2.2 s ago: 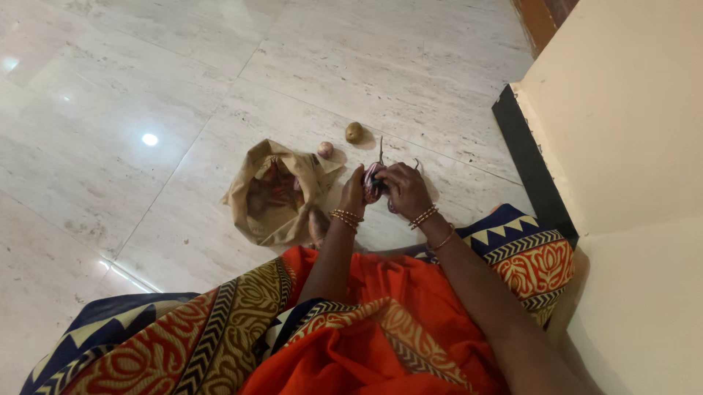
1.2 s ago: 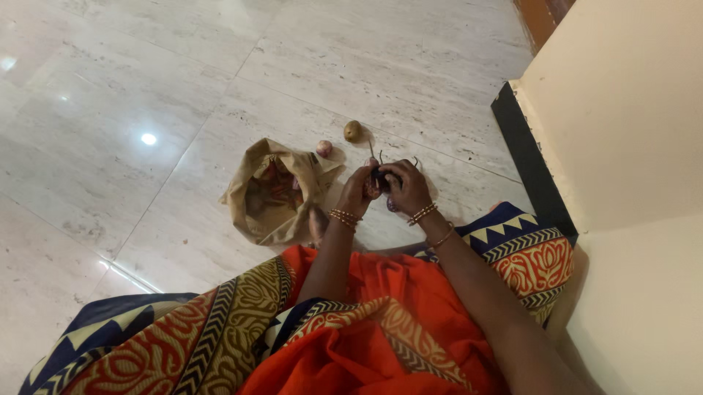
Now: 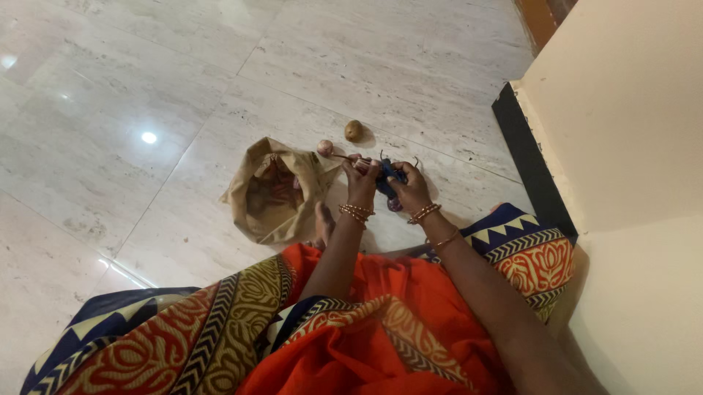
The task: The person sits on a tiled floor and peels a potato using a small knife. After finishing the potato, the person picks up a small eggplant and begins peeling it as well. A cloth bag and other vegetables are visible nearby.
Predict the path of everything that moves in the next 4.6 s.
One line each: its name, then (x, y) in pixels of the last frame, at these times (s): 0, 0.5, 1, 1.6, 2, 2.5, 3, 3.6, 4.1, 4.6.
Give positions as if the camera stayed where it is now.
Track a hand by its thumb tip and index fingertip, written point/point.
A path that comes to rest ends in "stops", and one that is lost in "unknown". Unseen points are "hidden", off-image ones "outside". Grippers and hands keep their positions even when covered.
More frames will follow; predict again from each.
striped purple eggplant with long stem: (365, 166) (369, 161) (378, 160) (371, 166) (366, 164) (378, 170) (376, 158) (375, 166) (374, 175) (377, 185)
small dark blue cloth: (388, 179) (373, 173) (395, 179) (398, 169) (380, 176) (397, 167) (393, 176) (394, 174) (387, 171) (380, 170)
left hand: (375, 163)/(360, 157) (358, 158)/(353, 158) (359, 154)/(374, 152) (371, 165)/(368, 153) (369, 165)/(362, 151) (377, 172)/(375, 156) (381, 164)/(368, 146) (384, 171)/(372, 152) (378, 174)/(366, 154) (369, 162)/(374, 168)
right hand: (387, 178)/(389, 168) (379, 183)/(377, 177) (396, 174)/(398, 159) (402, 166)/(396, 158) (393, 180)/(380, 169) (405, 170)/(394, 162) (397, 169)/(392, 165) (394, 174)/(395, 165) (396, 176)/(386, 167) (392, 177)/(381, 170)

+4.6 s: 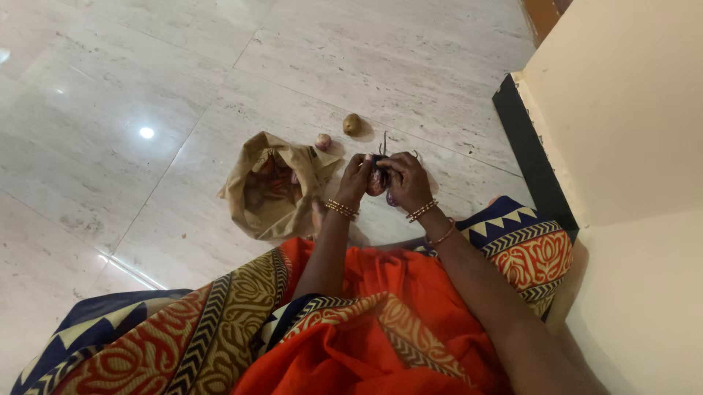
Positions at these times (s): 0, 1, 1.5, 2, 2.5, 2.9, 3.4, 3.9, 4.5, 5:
striped purple eggplant with long stem: (377, 179) (380, 174) (366, 165) (372, 174) (370, 170) (371, 175) (371, 173) (359, 166) (372, 173) (361, 163)
small dark blue cloth: (380, 163) (380, 160) (369, 168) (376, 160) (372, 165) (374, 163) (373, 165) (366, 169) (376, 160) (367, 168)
left hand: (369, 156)/(374, 161) (368, 156)/(376, 163) (356, 150)/(365, 165) (360, 158)/(371, 161) (357, 157)/(368, 161) (358, 157)/(369, 161) (358, 157)/(369, 160) (343, 156)/(353, 159) (361, 155)/(371, 165) (352, 156)/(358, 163)
right hand: (392, 170)/(381, 164) (392, 170)/(382, 161) (381, 176)/(371, 168) (388, 170)/(379, 161) (386, 173)/(376, 166) (386, 172)/(376, 165) (389, 173)/(376, 165) (377, 177)/(368, 169) (391, 168)/(380, 160) (379, 177)/(368, 171)

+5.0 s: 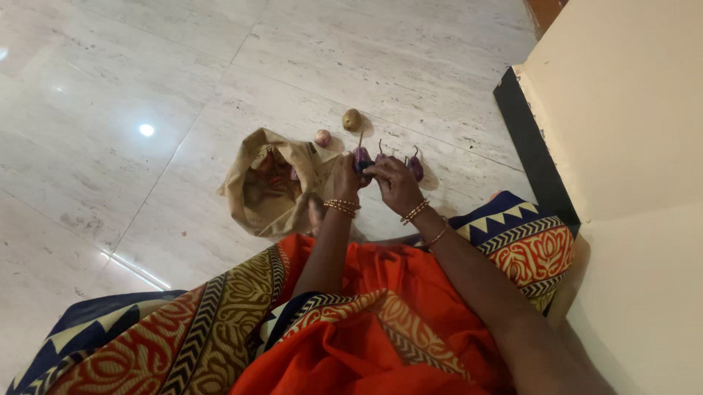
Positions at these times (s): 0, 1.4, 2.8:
striped purple eggplant with long stem: (361, 162) (374, 177) (363, 163)
left hand: (352, 156)/(357, 163) (357, 152)/(373, 164) (343, 152)/(359, 158)

